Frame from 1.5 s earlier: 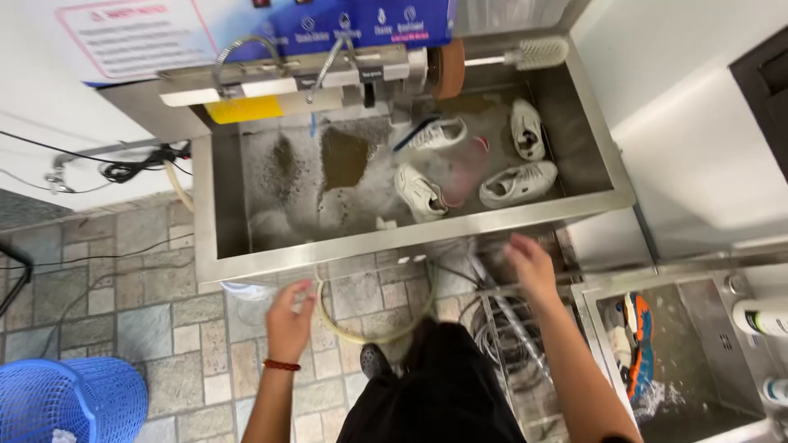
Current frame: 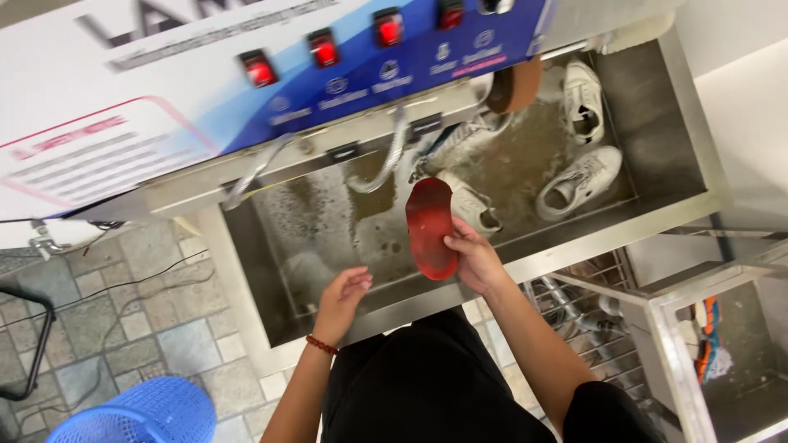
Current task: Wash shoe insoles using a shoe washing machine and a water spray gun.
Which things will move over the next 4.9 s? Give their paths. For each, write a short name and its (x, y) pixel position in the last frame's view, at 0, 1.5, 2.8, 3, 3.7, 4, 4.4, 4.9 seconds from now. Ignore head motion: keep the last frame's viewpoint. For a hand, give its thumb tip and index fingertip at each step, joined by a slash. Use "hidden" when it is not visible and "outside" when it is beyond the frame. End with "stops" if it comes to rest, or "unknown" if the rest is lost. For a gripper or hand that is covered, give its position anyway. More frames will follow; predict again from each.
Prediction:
red insole: (431, 229) (362, 272) (388, 218) (381, 227) (361, 212) (368, 208) (369, 212) (378, 209)
left hand: (364, 281)/(365, 268) (333, 248)/(339, 241) (366, 231)/(348, 228) (361, 239)/(345, 237) (344, 227)/(333, 223) (349, 220)/(337, 212) (351, 228)/(339, 219) (357, 222)/(352, 215)
right hand: (446, 239)/(437, 215) (396, 294)/(391, 276) (459, 150)/(464, 153) (441, 174)/(442, 178) (559, 150)/(573, 135) (508, 145)/(514, 138) (434, 123)/(432, 104) (466, 135)/(461, 130)

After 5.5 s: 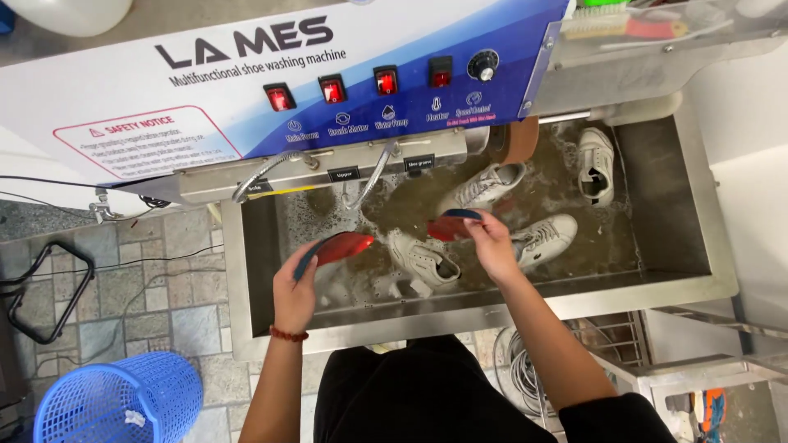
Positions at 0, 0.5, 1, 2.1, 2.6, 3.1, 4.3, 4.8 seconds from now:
red insole: (335, 250) (304, 251) (342, 261) hidden outside outside outside outside
red insole: (452, 225) (468, 225) (490, 264) outside outside outside stops
left hand: (313, 255)/(315, 242) (289, 240)/(298, 229) (340, 237)/(349, 229) unknown
right hand: (472, 218)/(463, 211) (480, 234)/(476, 221) (519, 306)/(518, 294) outside outside outside outside outside

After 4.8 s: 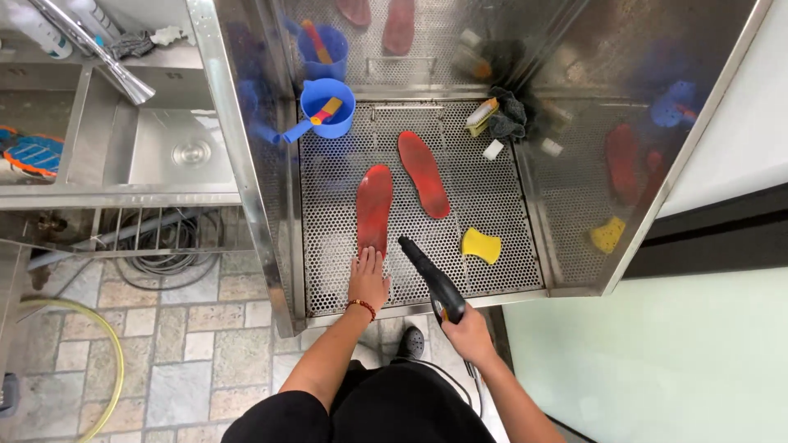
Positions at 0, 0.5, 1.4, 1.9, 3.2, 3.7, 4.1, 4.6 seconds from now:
black spray gun with yellow trigger: (437, 283) (429, 297) (431, 284) (420, 249) (428, 224) (421, 240) (429, 256) (432, 247)
left hand: (389, 277)/(377, 251) (392, 276)/(381, 245) (385, 283)/(380, 250) (385, 284)/(379, 251) (381, 291)/(380, 259) stops
right hand: (445, 319)/(450, 311) (438, 336)/(444, 331) (428, 310)/(442, 318) (418, 274)/(431, 281) (430, 246)/(443, 247) (428, 262)/(438, 258) (439, 279)/(450, 275) (439, 270)/(452, 271)

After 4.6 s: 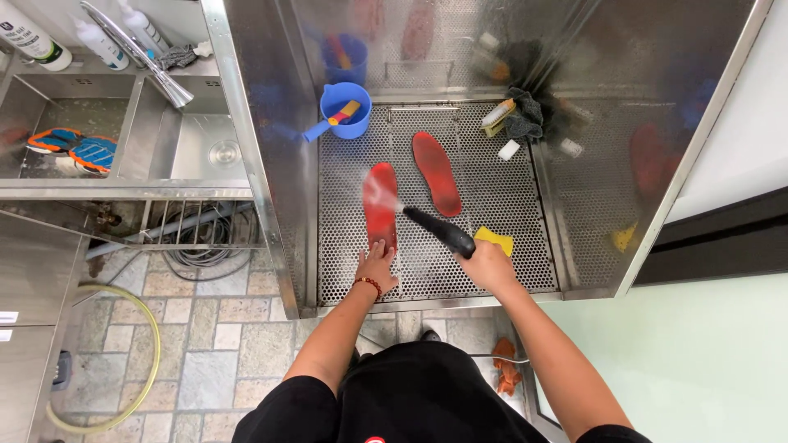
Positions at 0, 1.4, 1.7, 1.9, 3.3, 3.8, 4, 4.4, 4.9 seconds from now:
black spray gun with yellow trigger: (446, 234) (418, 203) (413, 200) (412, 203) (412, 223) (398, 222) (407, 210) (415, 224) (417, 222)
right hand: (453, 256)/(467, 256) (426, 226)/(437, 225) (422, 221)/(432, 217) (420, 226)/(431, 220) (427, 232)/(431, 232) (415, 225)/(418, 223) (421, 220)/(424, 219) (430, 230)/(433, 228) (435, 230)/(438, 230)

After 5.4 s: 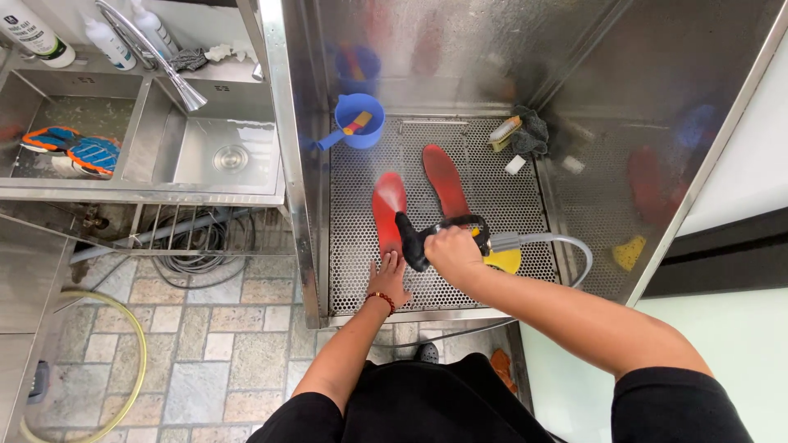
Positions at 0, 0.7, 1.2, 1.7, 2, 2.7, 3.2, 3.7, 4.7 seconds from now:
red insole: (389, 218) (357, 173) (400, 183) (408, 191) (393, 196) stops
black spray gun with yellow trigger: (422, 241) (481, 256) (479, 256) (463, 252) (460, 251) (443, 229) (428, 213) (423, 213) (420, 209)
left hand: (409, 294)/(402, 258) (346, 164)/(323, 163) (391, 207)/(393, 211) (406, 229)/(407, 211) (404, 232)/(397, 218) (403, 239)/(400, 228) (395, 240)/(406, 229) stops
right hand: (441, 248)/(443, 247) (506, 289)/(505, 272) (504, 295)/(503, 273) (489, 286)/(490, 271) (489, 280)/(489, 267) (466, 233)/(466, 232) (445, 222)/(449, 220) (441, 223)/(445, 220) (438, 217)/(441, 214)

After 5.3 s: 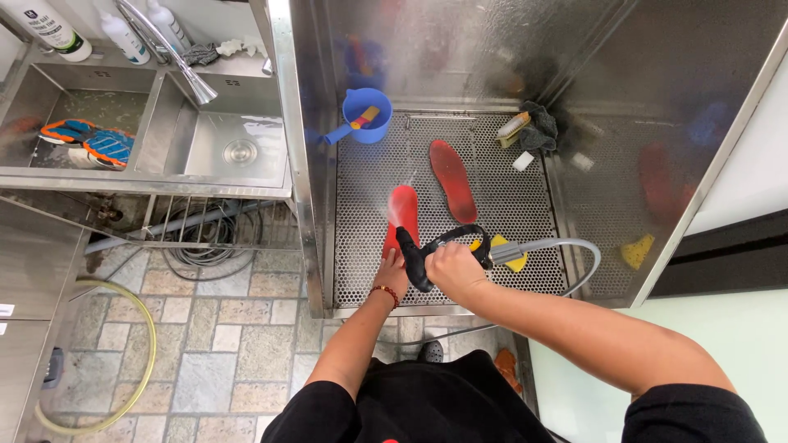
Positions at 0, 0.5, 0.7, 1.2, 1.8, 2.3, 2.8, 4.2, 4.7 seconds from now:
black spray gun with yellow trigger: (422, 260) (435, 253) (442, 241) (446, 254) (440, 264) (433, 246) (443, 279) (431, 277) (429, 291)
left hand: (404, 275)/(414, 263) (400, 275)/(414, 261) (400, 276)/(417, 262) (403, 280)/(417, 266) (399, 282)/(415, 267) (403, 285)/(409, 270) (395, 282)/(406, 269) (410, 300)/(404, 274) (410, 299)/(404, 275)
right hand: (441, 268)/(445, 264) (455, 263)/(458, 262) (460, 251)/(464, 250) (466, 265)/(469, 264) (461, 274)/(464, 272) (449, 255)/(452, 254) (474, 292)/(472, 287) (456, 287)/(458, 285) (456, 296)/(458, 295)

